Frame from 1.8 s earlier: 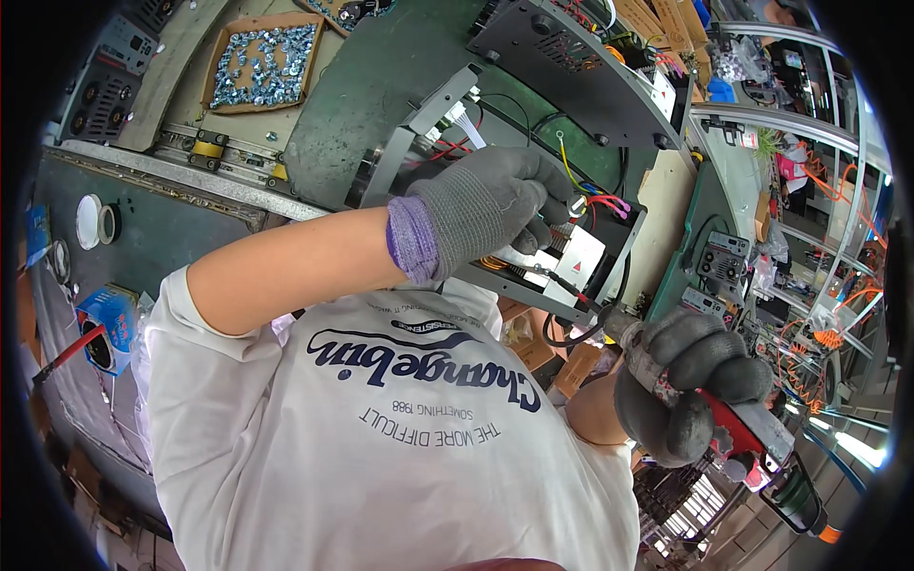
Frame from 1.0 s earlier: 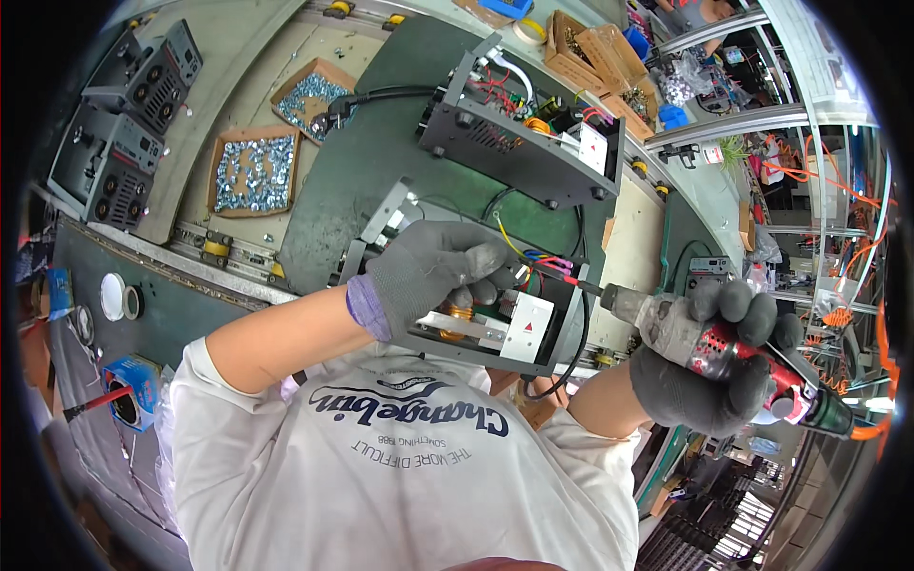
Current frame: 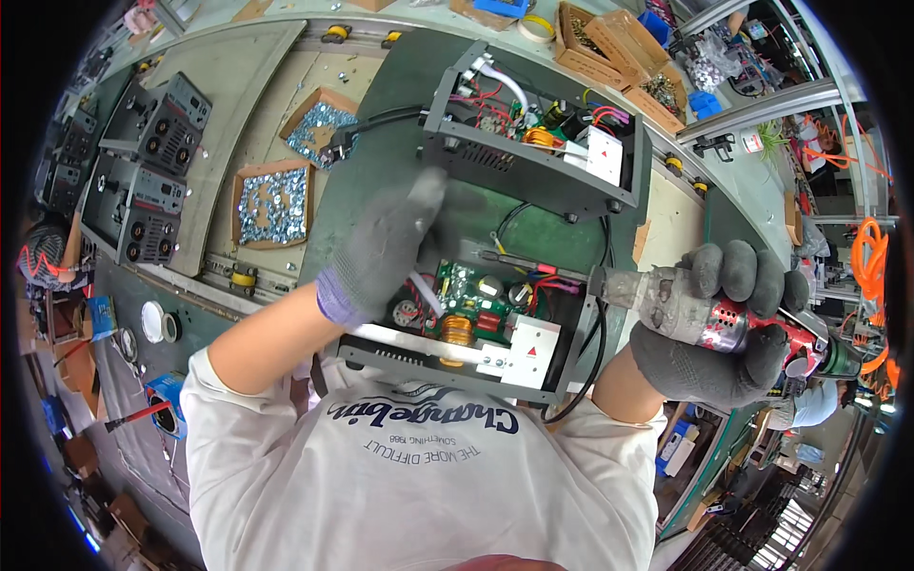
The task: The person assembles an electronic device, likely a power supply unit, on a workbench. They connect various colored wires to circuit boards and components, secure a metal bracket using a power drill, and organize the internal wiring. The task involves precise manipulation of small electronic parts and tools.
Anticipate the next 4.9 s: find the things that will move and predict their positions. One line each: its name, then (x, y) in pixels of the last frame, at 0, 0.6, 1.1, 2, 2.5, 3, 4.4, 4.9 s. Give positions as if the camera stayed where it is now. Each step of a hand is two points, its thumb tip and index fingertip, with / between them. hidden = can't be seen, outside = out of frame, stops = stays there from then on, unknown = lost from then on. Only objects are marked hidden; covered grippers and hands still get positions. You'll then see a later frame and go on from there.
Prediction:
red and grey pneumatic drill: (721, 323) (756, 290) (722, 165) (691, 90) (682, 91) (737, 75) (725, 139) (720, 140)
left hand: (469, 203)/(471, 212) (553, 140)/(516, 142) (549, 147)/(509, 153) (555, 146)/(520, 146) (561, 122)/(539, 116) (534, 100)/(536, 100) (516, 85)/(522, 86) (525, 85)/(543, 91)
right hand: (782, 349)/(806, 281) (793, 307)/(804, 271) (744, 156)/(750, 122) (669, 67)/(673, 40) (670, 67)/(673, 40) (735, 35)/(726, 11) (752, 133)/(758, 100) (765, 132)/(741, 96)

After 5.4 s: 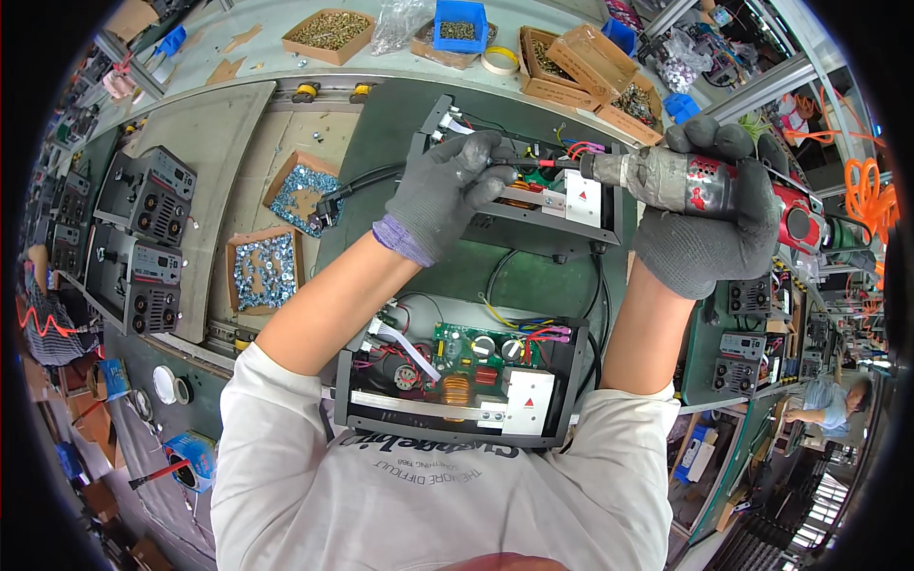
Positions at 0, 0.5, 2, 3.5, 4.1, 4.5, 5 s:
red and grey pneumatic drill: (700, 186) (695, 181) (678, 137) (732, 171) (496, 331) (531, 443) (521, 405)
open grey power supply unit: (460, 377) (460, 377) (460, 377) (460, 377) (460, 377) (460, 377) (437, 377)
left hand: (483, 141)/(495, 144) (480, 135)/(498, 136) (500, 176)/(481, 178) (299, 168)/(302, 150) (453, 361)/(448, 311) (477, 428)/(495, 415) (395, 443)/(340, 327)
right hand: (752, 175)/(741, 131) (748, 170)/(747, 128) (661, 111)/(645, 102) (750, 132)/(746, 99) (539, 474)/(553, 424) (530, 480)/(520, 419) (538, 432)/(509, 366)

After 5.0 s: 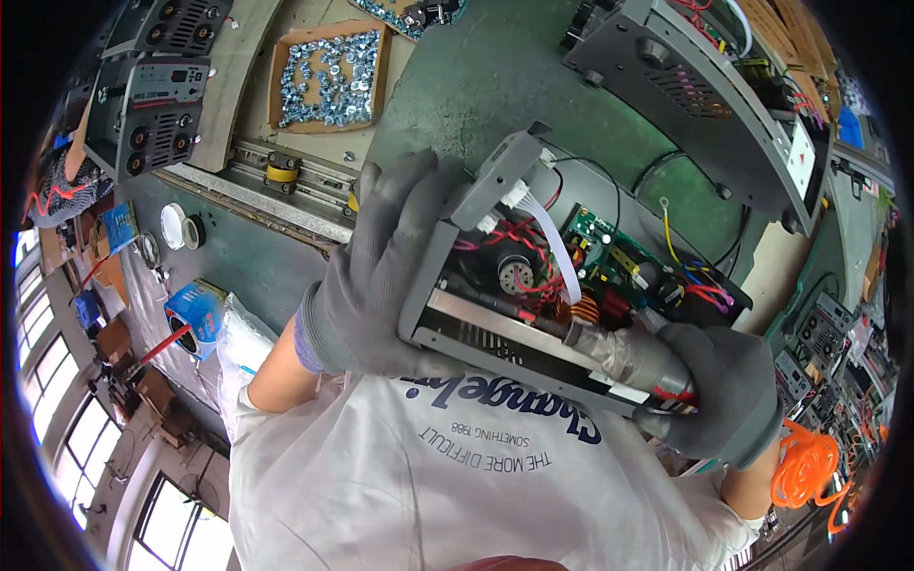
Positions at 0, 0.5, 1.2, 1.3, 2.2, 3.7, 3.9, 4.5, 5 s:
red and grey pneumatic drill: (650, 371) (628, 359) (623, 360) (622, 362) (802, 138) (779, 116) (782, 114) (783, 117) (794, 145)
open grey power supply unit: (557, 285) (555, 274) (561, 277) (563, 280) (583, 288) stops
open grey power supply unit: (707, 100) (707, 100) (707, 100) (707, 100) (722, 77) (713, 75) (712, 69) (726, 66) (736, 76)
left hand: (475, 369)/(445, 175) (475, 360)/(447, 193) (482, 359)/(441, 200) (485, 360)/(438, 207) (606, 89)/outside (617, 74)/outside (620, 76)/outside (619, 59)/(663, 0) (624, 34)/outside
right hand: (649, 408)/(661, 317) (645, 392)/(659, 319) (631, 391)/(639, 316) (633, 392)/(637, 322) (813, 196)/(802, 120) (789, 156)/(768, 83) (788, 152)/(768, 81) (792, 159)/(777, 85) (802, 190)/(794, 118)

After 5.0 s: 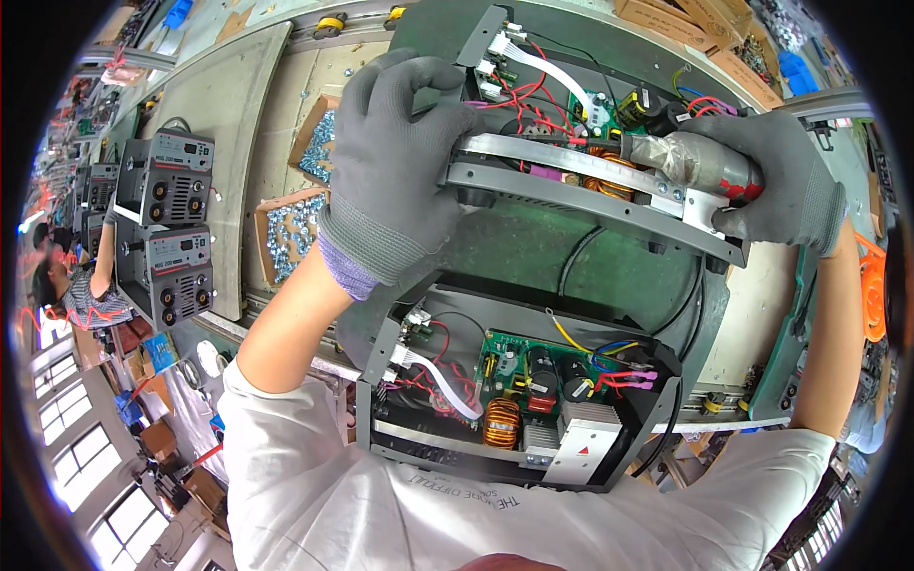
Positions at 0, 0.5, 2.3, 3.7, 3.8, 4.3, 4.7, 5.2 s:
red and grey pneumatic drill: (703, 166) (724, 186) (722, 484) (676, 469) (687, 460) hidden hidden hidden
open grey power supply unit: (511, 391) (511, 391) (633, 413) (800, 419) (800, 419) (800, 419) hidden hidden
open grey power supply unit: (588, 146) (587, 147) (724, 211) (842, 325) (842, 325) (842, 325) hidden hidden
dark green conveyor pallet: (536, 250) (536, 250) (664, 313) (796, 379) (796, 379) (796, 379) hidden hidden
grey-beige conveyor pallet: (226, 178) (226, 178) (226, 178) (226, 178) (226, 178) (203, 200) (214, 188) (210, 170)
left hand: (470, 168)/(470, 124) (503, 211)/(480, 85) (484, 291)/(454, 218) (413, 247)/(423, 226) (364, 240)/(371, 218) (273, 259)/(246, 243) (266, 244)/(238, 240) (293, 254)/(288, 248)
right hand: (729, 210)/(693, 134) (744, 248)/(720, 149) (719, 500)/(732, 462) (664, 473)/(668, 470) (680, 459)/(682, 459) (691, 422)/(701, 423) (661, 397)/(666, 388) (600, 380)/(613, 361)

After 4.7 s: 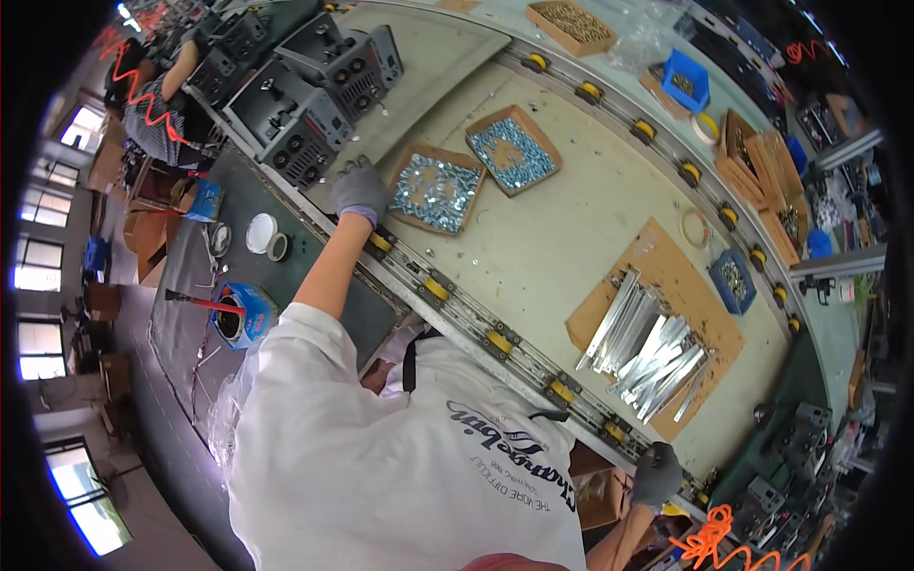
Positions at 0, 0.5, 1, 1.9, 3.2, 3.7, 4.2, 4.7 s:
open grey power supply unit: (286, 126) (298, 136) (428, 212) (625, 376) (551, 272) (549, 280) stops
open grey power supply unit: (346, 64) (353, 68) (481, 116) (684, 269) (754, 305) (755, 333) (769, 337) (774, 304)
grey-beige conveyor pallet: (371, 107) (380, 90) (497, 196) (607, 266) stops
left hand: (381, 180)/(358, 161) (408, 201)/(402, 195) (573, 371)/(574, 328) (607, 441)/(615, 431) (482, 265)/(513, 263) (513, 184)/(515, 168) (662, 228)/(670, 231) (630, 165)/(629, 159)
right hand: (651, 452)/(655, 447) (613, 416)/(629, 403) (614, 413)/(632, 402) (701, 336)/(719, 325) (742, 269)/(743, 267) (756, 329)/(757, 329) (755, 371)/(754, 374) (693, 315)/(690, 313)

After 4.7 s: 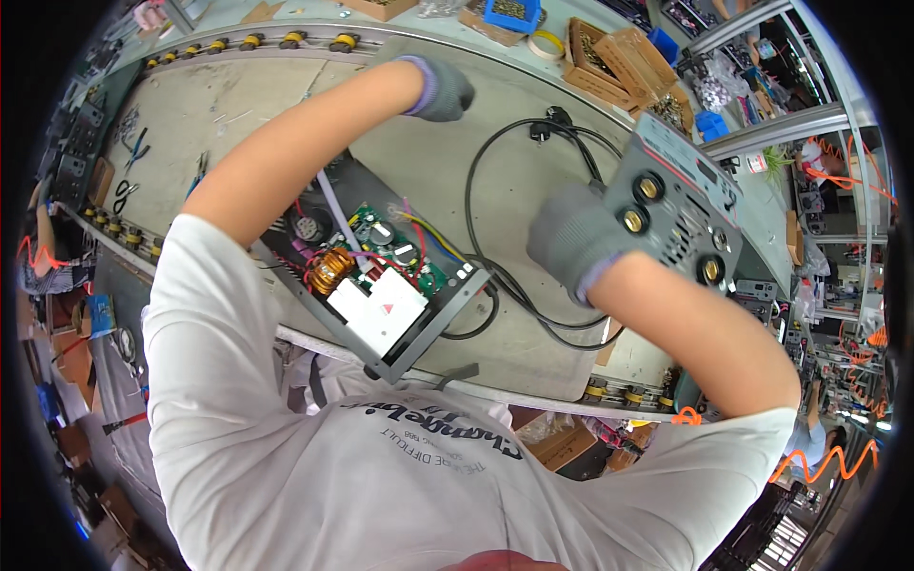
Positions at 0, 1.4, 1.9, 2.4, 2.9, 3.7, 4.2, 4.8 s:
open grey power supply unit: (371, 271) (378, 292) (409, 318) (406, 329) (403, 333) (397, 332) (398, 327) (400, 322)
open grey power supply unit: (664, 214) (543, 155) stops
left hand: (455, 115)/(457, 107) (310, 185)/(325, 179) (446, 257)/(460, 204) (461, 281)/(471, 254) (466, 280)/(457, 264) (418, 272)/(421, 236) (423, 270)/(428, 238) (424, 270)/(431, 229)
right hand: (567, 253)/(565, 251) (493, 281)/(495, 284) (517, 318)/(533, 285) (504, 312)/(496, 298) (492, 290)/(496, 284) (489, 299)/(494, 294) (489, 296)/(492, 290) (497, 279)/(495, 273)

